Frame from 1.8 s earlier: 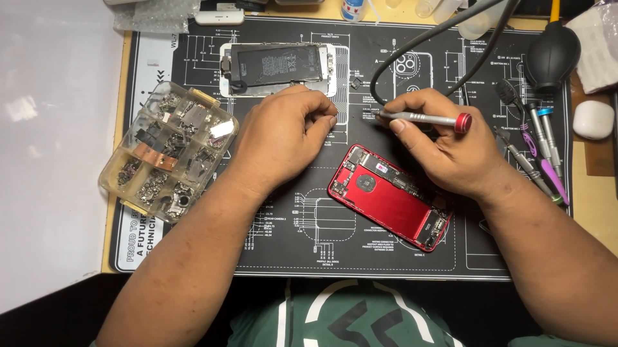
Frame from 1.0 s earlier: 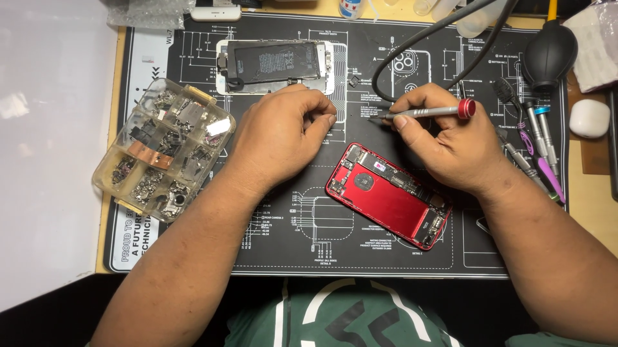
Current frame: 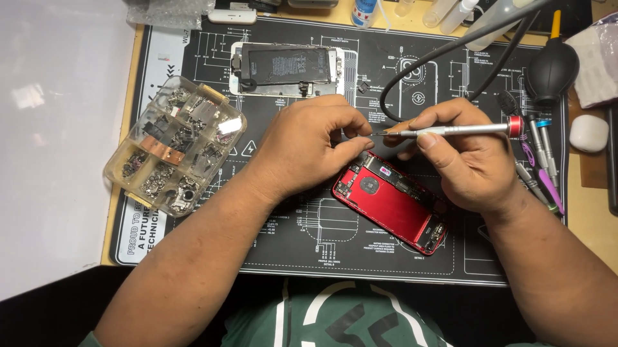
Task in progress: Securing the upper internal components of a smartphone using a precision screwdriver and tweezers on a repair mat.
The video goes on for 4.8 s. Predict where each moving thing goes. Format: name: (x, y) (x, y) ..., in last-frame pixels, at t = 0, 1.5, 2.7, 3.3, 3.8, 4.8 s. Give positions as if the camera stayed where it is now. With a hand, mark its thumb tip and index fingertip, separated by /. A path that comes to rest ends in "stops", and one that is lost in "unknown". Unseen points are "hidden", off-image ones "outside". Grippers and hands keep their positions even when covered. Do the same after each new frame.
silver precision screwdriver with red cap: (452, 130) (438, 150) (388, 185) (386, 187) (385, 186) (378, 190)
left hand: (366, 141)/(363, 139) (338, 152)/(331, 154) (312, 196)/(324, 197) (311, 198)/(324, 195) (314, 200)/(326, 197) (316, 203)/(325, 199)
right hand: (426, 139)/(417, 129) (408, 159)/(400, 147) (364, 194)/(353, 184) (365, 197)/(349, 183) (364, 195)/(348, 184) (359, 198)/(348, 189)

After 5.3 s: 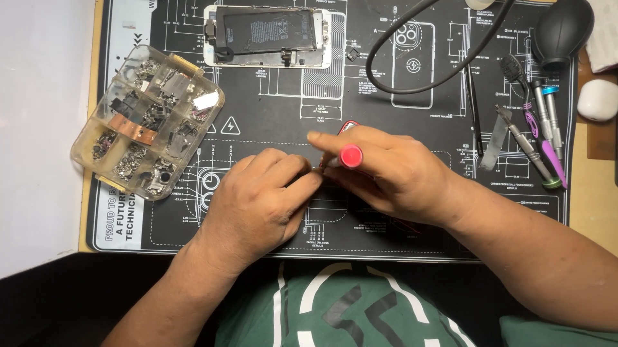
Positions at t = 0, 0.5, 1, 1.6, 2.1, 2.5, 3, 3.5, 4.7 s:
silver precision screwdriver with red cap: (342, 161) (328, 159) (328, 162) (328, 154) (321, 158) (318, 165) (338, 149) (359, 127) (410, 107)
left hand: (309, 181)/(309, 181) (310, 183)/(318, 176) (313, 178)/(329, 172) (313, 180)/(321, 174) (312, 179)/(317, 175) (309, 179)/(317, 174) (312, 177)/(313, 180) (307, 183)/(320, 173) (311, 178)/(318, 175)
right hand: (332, 172)/(315, 138) (347, 172)/(332, 153) (333, 166)/(327, 153) (328, 165)/(327, 145) (332, 164)/(322, 147) (334, 165)/(318, 151) (341, 165)/(338, 121) (344, 153)/(374, 77) (383, 129)/(471, 40)

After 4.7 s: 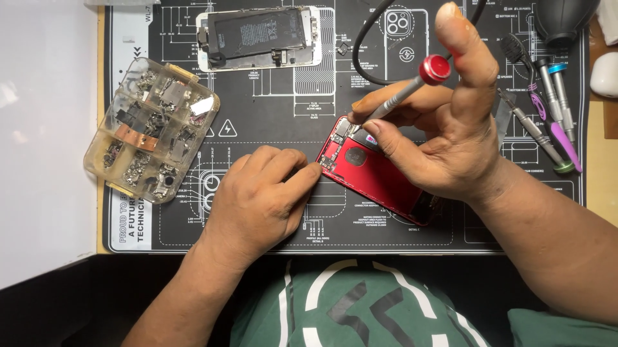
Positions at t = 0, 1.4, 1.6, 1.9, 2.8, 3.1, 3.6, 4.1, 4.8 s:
silver precision screwdriver with red cap: (396, 99) (510, 15) (510, 15) (527, 10) (517, 31) (523, 26) (520, 33) (515, 36) (529, 32)
left hand: (306, 176)/(313, 172) (318, 167)/(324, 146) (371, 96)/(381, 78) (388, 45)/(411, 21) (401, 88)/(405, 64) (413, 85)/(411, 79) (416, 79)/(411, 79) (413, 80)/(406, 81) (406, 83)/(402, 85)
right hand: (373, 123)/(448, 26) (473, 17)/(469, 10) (472, 20)/(466, 15) (485, 19)/(494, 15) (485, 37)/(486, 34) (502, 24)/(502, 27) (497, 34)/(501, 31) (491, 38)/(493, 37) (501, 35)/(510, 27)

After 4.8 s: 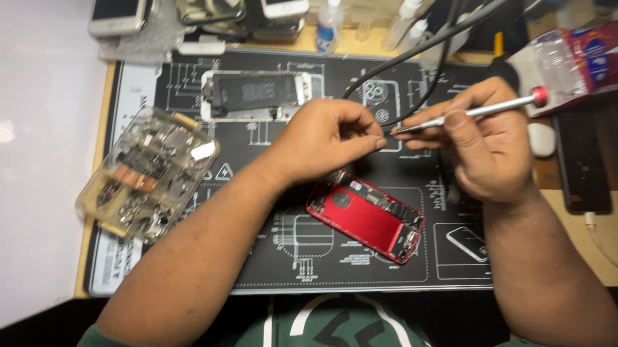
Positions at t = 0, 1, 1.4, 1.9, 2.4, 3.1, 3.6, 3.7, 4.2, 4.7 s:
silver precision screwdriver with red cap: (470, 113) (359, 189) (355, 191) (355, 196) (354, 193) (338, 202) (321, 194) (319, 195) (309, 209) (318, 194)
left hand: (382, 143)/(379, 144) (302, 233)/(312, 216) (304, 231)/(313, 213) (302, 230)/(312, 212) (285, 234)/(314, 210) (299, 232)/(312, 217) (295, 232)/(316, 214) (297, 231)/(313, 217) (300, 233)/(316, 208) (300, 229)/(315, 210)
right hand: (451, 114)/(457, 108) (340, 198)/(334, 193) (336, 202)/(330, 196) (334, 207)/(333, 197) (333, 205)/(334, 197) (320, 210)/(310, 199) (323, 202)/(324, 179) (320, 205)/(321, 182) (308, 219)/(309, 205) (330, 198)/(318, 171)

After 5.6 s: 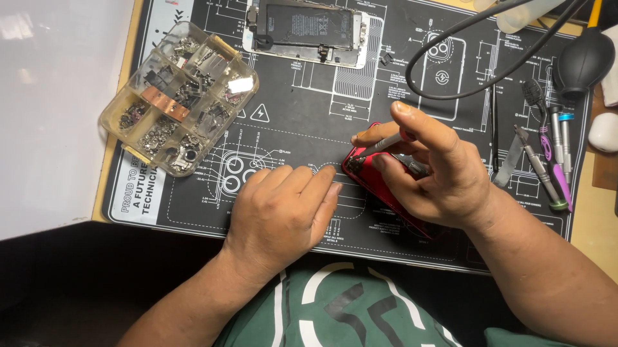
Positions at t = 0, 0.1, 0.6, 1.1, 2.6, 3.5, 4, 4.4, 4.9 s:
silver precision screwdriver with red cap: (383, 145) (384, 144) (392, 141) (390, 139) (455, 128) (467, 119) (532, 108) (487, 125) (432, 132)
left hand: (336, 181)/(328, 174) (335, 182)/(327, 175) (335, 183)/(328, 173) (335, 183)/(326, 179) (354, 191)/(356, 172) (353, 190)/(354, 171) (351, 191)/(352, 165) (349, 188)/(350, 170) (349, 187)/(342, 174)
right hand: (385, 154)/(399, 113) (379, 154)/(400, 113) (386, 153)/(419, 102) (381, 156)/(414, 98) (427, 149)/(505, 78) (439, 143)/(516, 66) (499, 134)/(591, 47) (466, 150)/(516, 71) (415, 152)/(466, 75)

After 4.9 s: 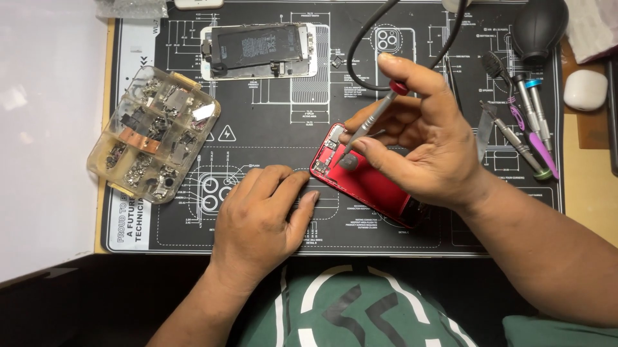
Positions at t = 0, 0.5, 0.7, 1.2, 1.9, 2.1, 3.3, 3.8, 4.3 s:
silver precision screwdriver with red cap: (369, 124) (342, 126) (342, 125) (343, 126) (339, 130) (340, 130) (345, 126) (343, 128) (326, 152)
right hand: (361, 145)/(383, 66) (334, 149)/(347, 78) (335, 148)/(347, 78) (335, 147)/(352, 76) (332, 150)/(349, 80) (332, 151)/(346, 82) (336, 148)/(350, 83) (335, 149)/(348, 87) (332, 165)/(322, 124)

